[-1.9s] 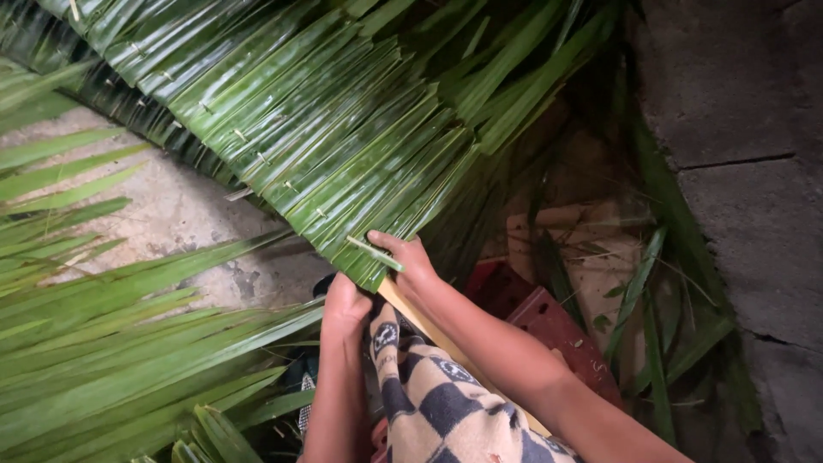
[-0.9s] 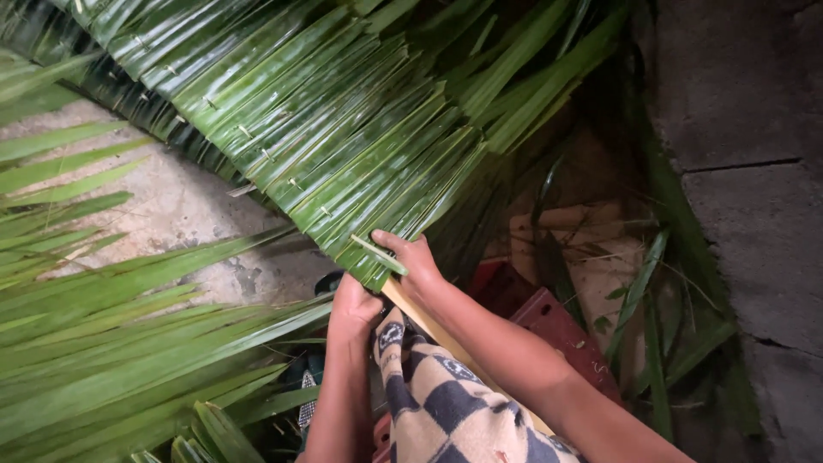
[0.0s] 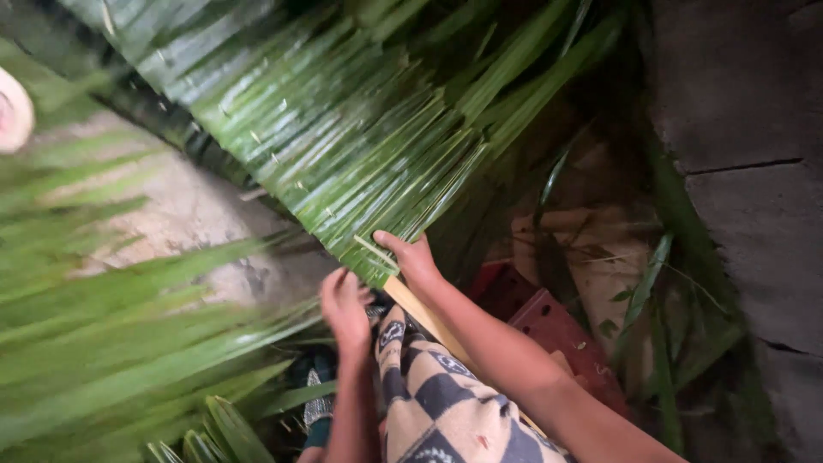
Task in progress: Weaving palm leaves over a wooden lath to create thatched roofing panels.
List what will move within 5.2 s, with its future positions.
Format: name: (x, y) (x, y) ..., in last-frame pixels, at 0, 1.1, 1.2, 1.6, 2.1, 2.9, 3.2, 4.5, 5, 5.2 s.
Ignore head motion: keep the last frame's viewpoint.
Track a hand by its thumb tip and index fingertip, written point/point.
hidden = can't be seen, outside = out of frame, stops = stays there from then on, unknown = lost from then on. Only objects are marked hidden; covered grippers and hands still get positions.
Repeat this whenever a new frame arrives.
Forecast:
palm thatch panel on wooden lath: (302, 116) (230, 32) (227, 34) (250, 49) (263, 51) (270, 57) (195, 10) outside (192, 2) (229, 29)
thin green stitching strip: (375, 252) hidden hidden (239, 206) (317, 248) (324, 228) (374, 84) hidden (224, 210) (215, 158)
right hand: (375, 239)/(390, 229) (365, 230)/(385, 224) (364, 231)/(383, 224) (378, 232)/(386, 234) (398, 240)/(400, 261) (403, 237)/(402, 256) (434, 339)/(436, 341) (480, 457)/(467, 430) (392, 311)/(393, 308) (354, 241)/(358, 256)

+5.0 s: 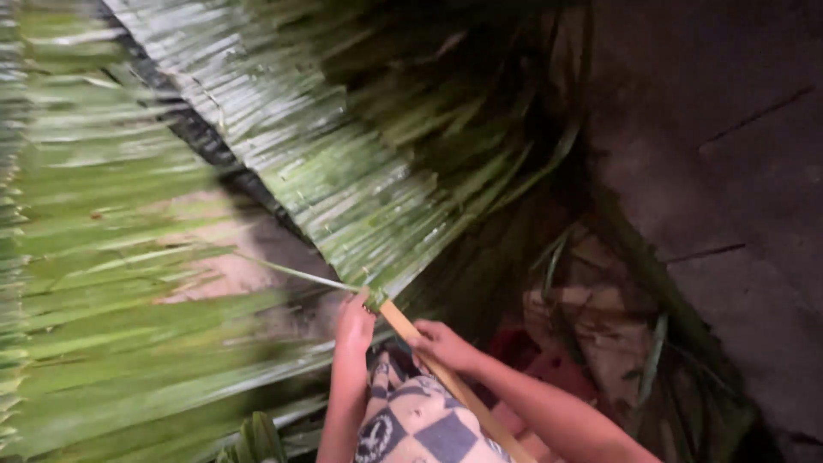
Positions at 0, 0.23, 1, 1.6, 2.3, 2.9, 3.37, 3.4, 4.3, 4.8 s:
palm thatch panel on wooden lath: (302, 141) (317, 156) (326, 172) (301, 156) (296, 205) stops
thin green stitching strip: (289, 271) (291, 234) (318, 263) (259, 234) stops
left hand: (361, 290)/(364, 288) (368, 297)/(360, 292) (384, 295)/(394, 306) (121, 438)/(102, 395) outside outside outside outside outside outside
right hand: (413, 341)/(413, 341) (386, 293)/(387, 308) (382, 286)/(383, 300) (381, 293)/(373, 310) outside outside outside outside outside outside

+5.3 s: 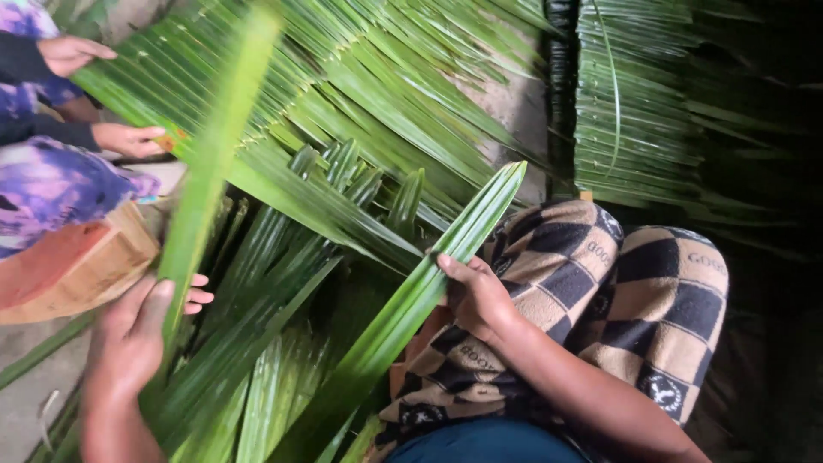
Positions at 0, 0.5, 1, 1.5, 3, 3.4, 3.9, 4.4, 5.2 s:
long green palm leaf: (405, 309) (513, 311) (509, 293) (508, 297) (424, 270) (406, 307) (482, 227) (482, 229) (690, 116)
narrow green palm leaf: (203, 193) (263, 237) (263, 237) (263, 237) (263, 237) (263, 237) (263, 237) (263, 237) hidden
broad bright green palm leaf: hidden hidden hidden hidden (295, 187) (435, 184) (397, 186) (510, 152) (682, 100)
left hand: (166, 288)/(191, 283) (353, 286)/(349, 279) (345, 286)/(340, 284) (331, 297)/(326, 288) (274, 97)/(285, 59) (449, 105)/(463, 88) (362, 245)/(367, 234) unknown
right hand: (442, 258)/(430, 259) (525, 314)/(511, 317) (522, 296)/(508, 295) (521, 299)/(504, 295) (436, 247)/(460, 204) (408, 260)/(405, 235) (484, 215)/(485, 194) (503, 189)/(499, 180) (742, 98)/(738, 83)

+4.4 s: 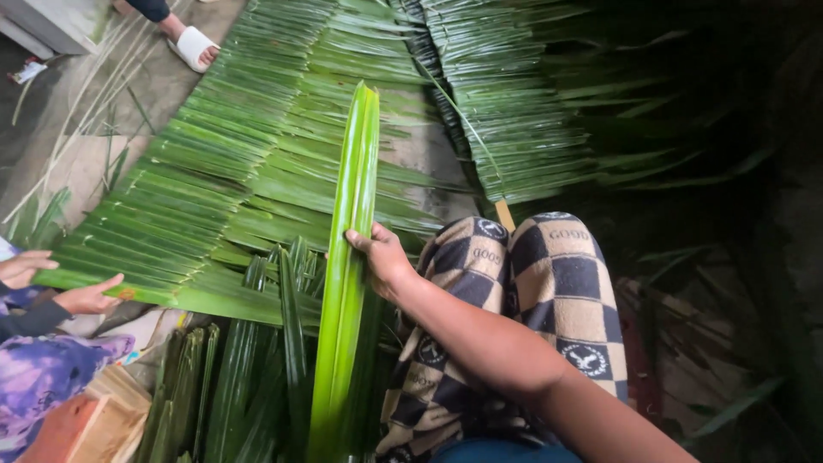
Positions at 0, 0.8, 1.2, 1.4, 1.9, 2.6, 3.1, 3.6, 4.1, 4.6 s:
long green palm leaf: (345, 270) (451, 130) (533, 124) (554, 143) (574, 184) (530, 231) (536, 231) (540, 230) (541, 228) (532, 233)
broad bright green palm leaf: (324, 208) (438, 123) (529, 115) (552, 136) (572, 178) (529, 225) (535, 225) (540, 225) (540, 223) (531, 228)
right hand: (345, 234)/(345, 228) (484, 103)/(484, 93) (549, 121)/(546, 116) (559, 148)/(558, 143) (577, 189)/(576, 186) (561, 226)/(563, 231) (569, 221)/(563, 222) (576, 218)/(572, 220) (572, 217)/(564, 221) (557, 223)/(555, 223)

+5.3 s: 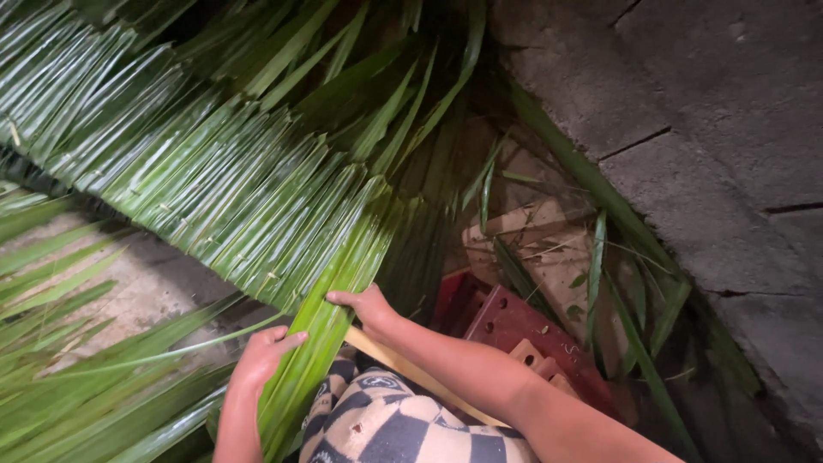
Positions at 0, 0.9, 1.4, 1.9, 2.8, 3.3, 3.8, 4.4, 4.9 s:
palm thatch panel on wooden lath: (186, 167) (186, 167) (186, 167) (186, 167) (186, 167) (186, 167) (186, 167) (196, 199) (189, 193)
long green palm leaf: (327, 315) (331, 317) (329, 321) (331, 317) (327, 330) (330, 325) (338, 300) (378, 276) (384, 256)
broad bright green palm leaf: (320, 311) (325, 313) (322, 317) (323, 314) (321, 327) (324, 322) (333, 296) (361, 256) (361, 242)
left hand: (300, 339)/(300, 337) (305, 342)/(300, 336) (303, 342)/(308, 344) (309, 338)/(304, 338) (351, 343)/(301, 354) (354, 335)/(305, 346) (347, 306)/(311, 320) (340, 307)/(331, 308) (335, 304)/(327, 304)
right hand: (334, 300)/(333, 292) (343, 288)/(342, 288) (335, 306)/(332, 296) (331, 303)/(334, 297) (340, 299)/(352, 286) (343, 295)/(354, 281) (349, 294)/(356, 289) (382, 283)/(395, 277) (477, 117)/(434, 113)

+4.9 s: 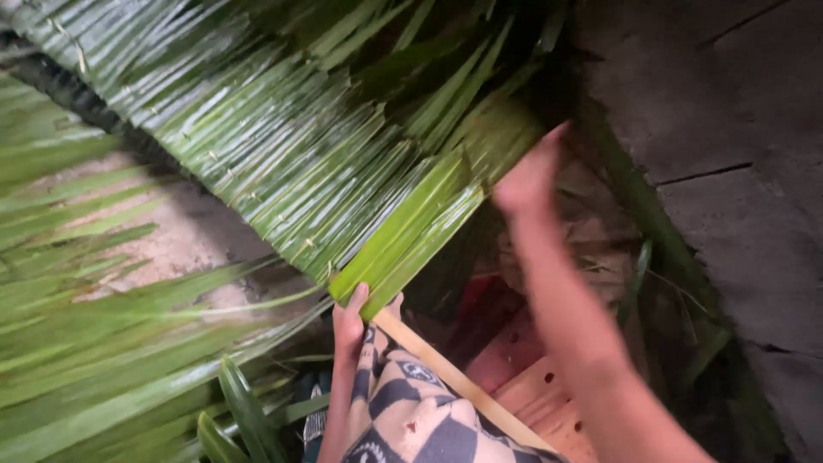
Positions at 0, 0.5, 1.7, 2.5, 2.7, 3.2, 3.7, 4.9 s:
palm thatch panel on wooden lath: (264, 141) (284, 148) (272, 155) (287, 157) (287, 157) (287, 157) (293, 166) (288, 165)
long green palm leaf: (424, 244) (433, 242) (413, 235) (429, 254) (422, 247) (432, 255) (415, 242) (412, 232)
broad bright green palm leaf: (405, 225) (414, 222) (404, 228) (425, 248) (417, 242) (427, 249) (409, 236) (407, 228)
left hand: (368, 282)/(358, 280) (367, 281)/(357, 279) (341, 292)/(347, 296) (338, 296)/(346, 297) (351, 309)/(364, 313) (344, 300)/(358, 308) (346, 304)/(355, 309) (343, 284)/(336, 285)
right hand: (563, 122)/(516, 109) (392, 291)/(389, 281) (384, 263)/(397, 265) (395, 277)/(409, 275) (389, 276)/(398, 270) (398, 278)/(413, 271) (379, 268)/(399, 259) (370, 260)/(383, 253)

